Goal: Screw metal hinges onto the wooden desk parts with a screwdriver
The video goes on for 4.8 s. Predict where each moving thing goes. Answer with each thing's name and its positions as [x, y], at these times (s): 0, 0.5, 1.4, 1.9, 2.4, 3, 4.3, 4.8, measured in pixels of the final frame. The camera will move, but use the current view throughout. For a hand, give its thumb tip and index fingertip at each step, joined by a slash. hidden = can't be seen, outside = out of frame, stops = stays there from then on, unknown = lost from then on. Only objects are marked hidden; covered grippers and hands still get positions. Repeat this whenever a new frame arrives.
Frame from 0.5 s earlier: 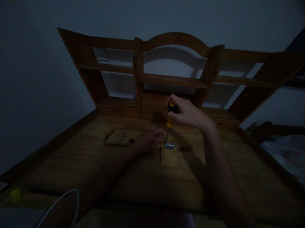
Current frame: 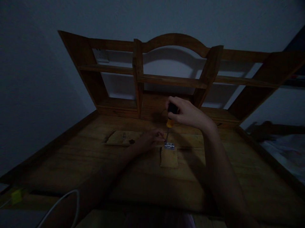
right hand: [169, 114]/[167, 110] [169, 113]/[167, 109] [170, 114]/[164, 107] stops

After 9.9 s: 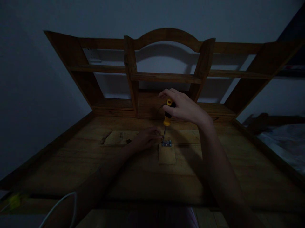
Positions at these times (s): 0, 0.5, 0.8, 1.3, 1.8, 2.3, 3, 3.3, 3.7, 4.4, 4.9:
left hand: [156, 139]/[164, 139] [157, 139]/[163, 137] [156, 139]/[163, 137] [159, 140]/[164, 139] [162, 142]/[164, 142] stops

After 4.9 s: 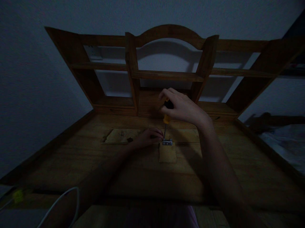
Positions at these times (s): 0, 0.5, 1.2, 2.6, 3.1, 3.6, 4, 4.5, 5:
right hand: [164, 108]/[161, 102] [165, 109]/[159, 102] [160, 106]/[160, 101] [165, 107]/[160, 101] [165, 108]/[158, 96] [162, 109]/[158, 100] stops

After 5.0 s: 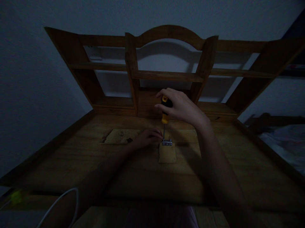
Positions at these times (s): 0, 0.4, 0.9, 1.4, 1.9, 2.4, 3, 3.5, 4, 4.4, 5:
right hand: [159, 106]/[156, 100] [160, 107]/[156, 99] [161, 107]/[156, 100] [160, 108]/[157, 101] [164, 108]/[158, 102] [162, 108]/[158, 101] [164, 107]/[160, 103] stops

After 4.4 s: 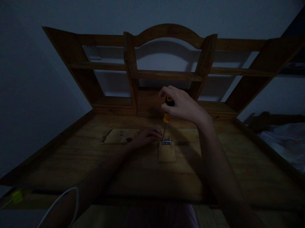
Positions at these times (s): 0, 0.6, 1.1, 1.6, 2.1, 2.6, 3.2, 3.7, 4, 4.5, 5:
left hand: [160, 137]/[163, 139] [160, 137]/[163, 139] [160, 137]/[164, 139] [160, 137]/[163, 139] [159, 137]/[164, 139] [160, 137]/[163, 139] [160, 137]/[164, 139] [162, 139]/[164, 140] stops
right hand: [164, 105]/[160, 101] [163, 105]/[161, 100] [163, 106]/[161, 100] [164, 106]/[160, 97] [163, 105]/[159, 96] [164, 103]/[158, 96] [164, 104]/[158, 99] [164, 105]/[156, 95] [160, 105]/[158, 99] stops

